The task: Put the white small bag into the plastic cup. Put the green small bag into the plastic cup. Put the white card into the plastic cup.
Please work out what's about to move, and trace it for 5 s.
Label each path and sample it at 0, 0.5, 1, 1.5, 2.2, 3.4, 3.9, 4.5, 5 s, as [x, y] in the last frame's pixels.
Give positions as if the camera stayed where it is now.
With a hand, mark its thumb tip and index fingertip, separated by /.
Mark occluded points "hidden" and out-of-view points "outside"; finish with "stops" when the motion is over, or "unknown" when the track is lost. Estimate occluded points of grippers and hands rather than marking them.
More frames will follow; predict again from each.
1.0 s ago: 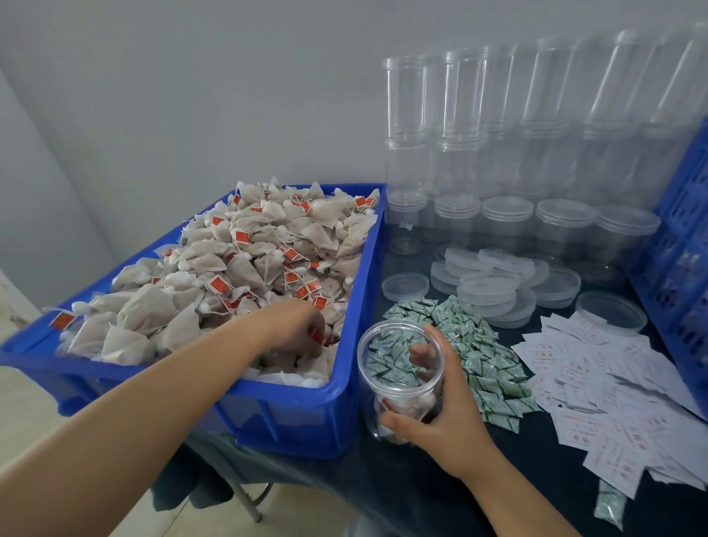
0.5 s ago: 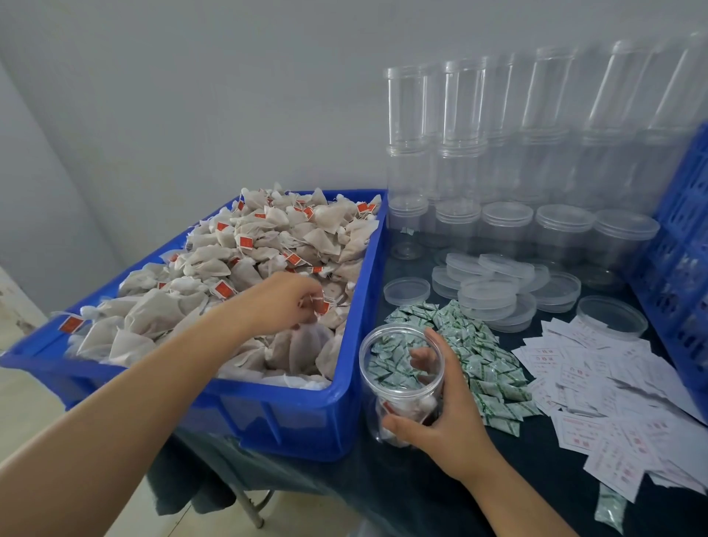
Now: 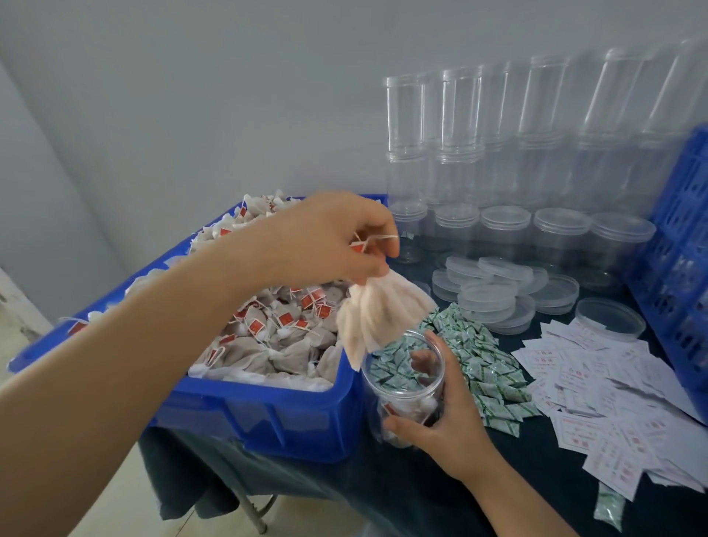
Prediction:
clear plastic cup: [403, 387] [404, 390] [404, 391] [404, 391] [534, 429] [542, 436] [541, 432] [646, 442] [636, 440]
bunch of white tea bags: [378, 313] [411, 370] [407, 385] [408, 389] [529, 429] [535, 433] [532, 431] [639, 440] [628, 439]
small green sachet: hidden hidden hidden hidden [489, 341] [587, 386] [555, 418] hidden hidden
left hand: [389, 269]/[395, 262] [420, 337]/[431, 330] [416, 359]/[417, 345] [439, 337]/[431, 338] [480, 344]/[483, 327] [578, 383]/[579, 378] [581, 307]/[566, 321] [579, 384]/[547, 369] [557, 362]/[556, 357]
right hand: [382, 426]/[422, 335] [379, 426]/[418, 332] [379, 429]/[414, 331] [383, 432]/[413, 335] [509, 480]/[553, 370] [517, 475]/[557, 373] [516, 473]/[563, 372] [613, 477]/[685, 378] [602, 478]/[672, 382]

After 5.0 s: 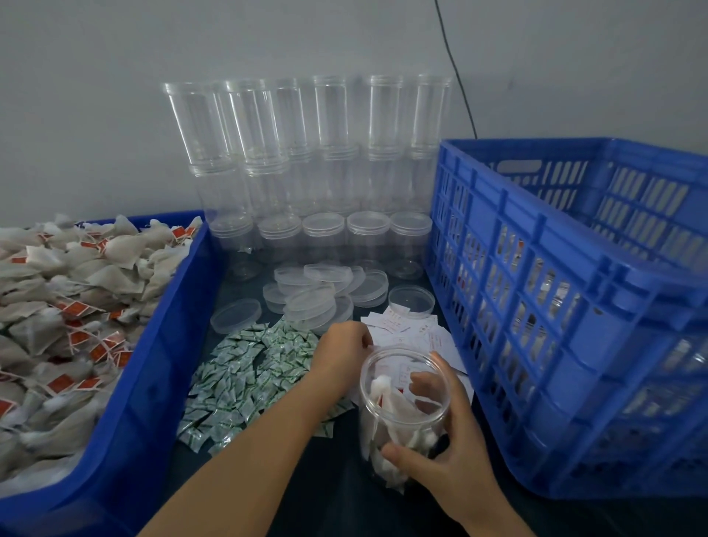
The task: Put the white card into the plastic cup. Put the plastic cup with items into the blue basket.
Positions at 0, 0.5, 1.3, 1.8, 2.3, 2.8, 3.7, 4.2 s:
clear plastic cup: [403, 413] [403, 414] [403, 419] [401, 419] [400, 413] [411, 391] [683, 196] [643, 234]
bunch of white tea bags: [397, 414] [397, 415] [397, 433] [395, 435] [393, 415] [398, 390] [668, 208] [636, 242]
white printed card: hidden [370, 342] [404, 391] [405, 408] hidden hidden hidden hidden
left hand: [368, 353]/[367, 348] [357, 327]/[363, 333] [402, 363]/[404, 372] [432, 380]/[394, 311] [424, 485]/[396, 375] [425, 416]/[393, 328] [434, 289]/[443, 282] [435, 292]/[440, 291]
right hand: [378, 459]/[426, 354] [379, 456]/[426, 354] [380, 454]/[422, 355] [377, 453]/[421, 352] [382, 441]/[416, 334] [391, 392]/[348, 311] [671, 173]/[669, 145] [626, 204]/[643, 174]

